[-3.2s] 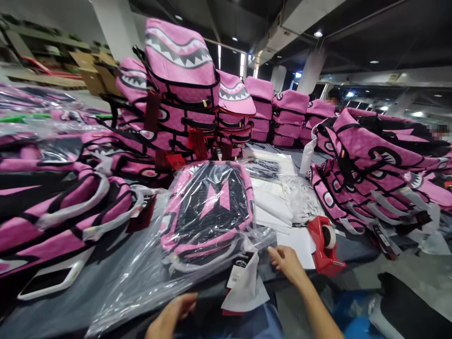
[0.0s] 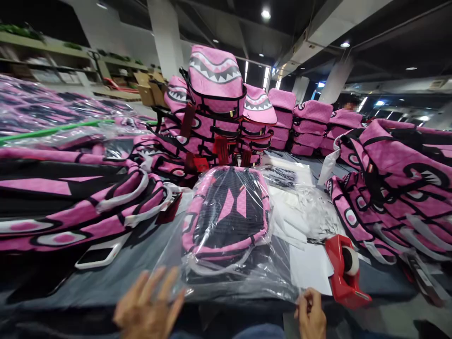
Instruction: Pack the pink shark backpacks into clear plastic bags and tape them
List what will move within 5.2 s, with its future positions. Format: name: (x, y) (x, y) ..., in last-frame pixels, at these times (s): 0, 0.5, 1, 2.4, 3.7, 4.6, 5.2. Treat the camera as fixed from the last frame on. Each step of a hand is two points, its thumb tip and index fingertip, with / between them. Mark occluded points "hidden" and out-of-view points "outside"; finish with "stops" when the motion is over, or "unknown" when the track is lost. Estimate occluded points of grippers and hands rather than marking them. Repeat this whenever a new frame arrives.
clear plastic bag: (228, 235) (216, 240) (224, 245) (223, 234) (222, 224) stops
strip of clear tape: hidden hidden hidden hidden hidden (360, 294) (361, 312)
right hand: (303, 292)/(302, 297) (306, 298)/(306, 295) (296, 269)/(301, 286) (303, 254)/(298, 262) (302, 250)/(296, 251) (370, 289)/(369, 297) (372, 304)/(376, 310)

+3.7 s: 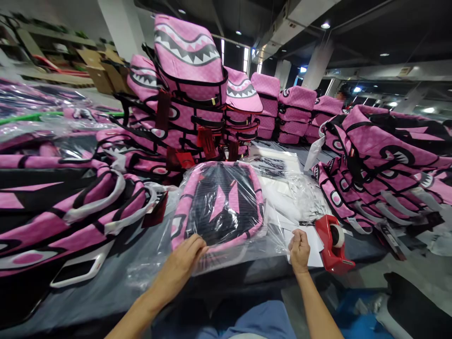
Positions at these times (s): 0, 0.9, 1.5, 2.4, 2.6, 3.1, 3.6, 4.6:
strip of clear tape: hidden (346, 261) (347, 275) (233, 242) (235, 234) hidden hidden hidden
left hand: (208, 249)/(205, 256) (212, 247)/(205, 259) (213, 247)/(206, 258) (212, 245)/(207, 256) (212, 245)/(207, 256) (213, 245)/(209, 256) (179, 256)/(175, 261) (184, 250)/(184, 256)
right hand: (296, 232)/(291, 234) (354, 256)/(352, 262) (356, 267)/(358, 271) (234, 244)/(238, 231) (238, 237)/(243, 224) (232, 257)/(240, 238) (263, 241)/(268, 236) (345, 271)/(351, 284)

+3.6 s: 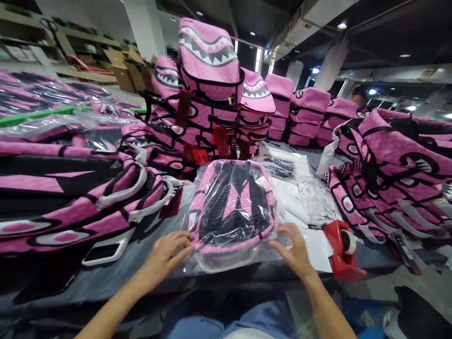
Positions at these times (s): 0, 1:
left hand: (194, 247)/(188, 251) (198, 242)/(197, 247)
right hand: (274, 240)/(279, 235) (355, 278)/(361, 293)

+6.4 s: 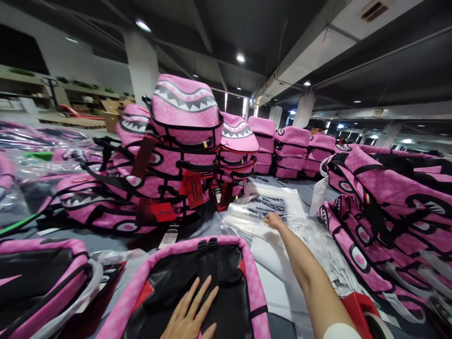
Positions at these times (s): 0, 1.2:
pink shark backpack: (194, 294) outside
clear plastic bag: (254, 212) outside
left hand: (209, 319)/(219, 289) outside
right hand: (260, 214)/(265, 215) (253, 270)/(256, 282)

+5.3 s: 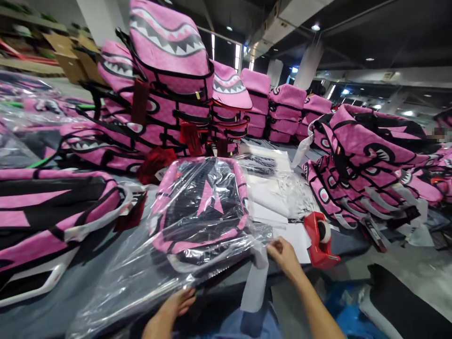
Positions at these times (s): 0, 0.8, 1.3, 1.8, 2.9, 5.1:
clear plastic bag: (191, 235) (190, 223) (190, 223) (190, 223) (214, 215) (207, 241)
right hand: (264, 244)/(269, 243) (255, 251)/(259, 243) (270, 286)/(264, 283) (260, 324)/(255, 323) (284, 196)/(273, 200) (278, 253)/(282, 261)

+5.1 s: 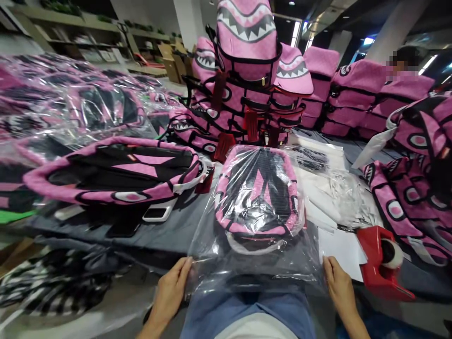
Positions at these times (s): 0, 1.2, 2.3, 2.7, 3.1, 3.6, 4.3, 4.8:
clear plastic bag: (256, 221) (250, 213) (250, 207) (250, 203) (247, 202) (248, 201) stops
strip of clear tape: hidden hidden hidden hidden (398, 290) (399, 286) (312, 241) (271, 222)
left hand: (195, 258)/(194, 263) (190, 234)/(194, 239) (250, 235)/(246, 240) (253, 231)/(243, 236) (253, 232)/(242, 234) unknown
right hand: (324, 258)/(326, 268) (329, 236)/(321, 239) (331, 236)/(323, 237) (345, 237)/(337, 240) (415, 291)/(406, 293) (406, 277)/(406, 289) (316, 249)/(316, 254) (274, 226)/(278, 216)

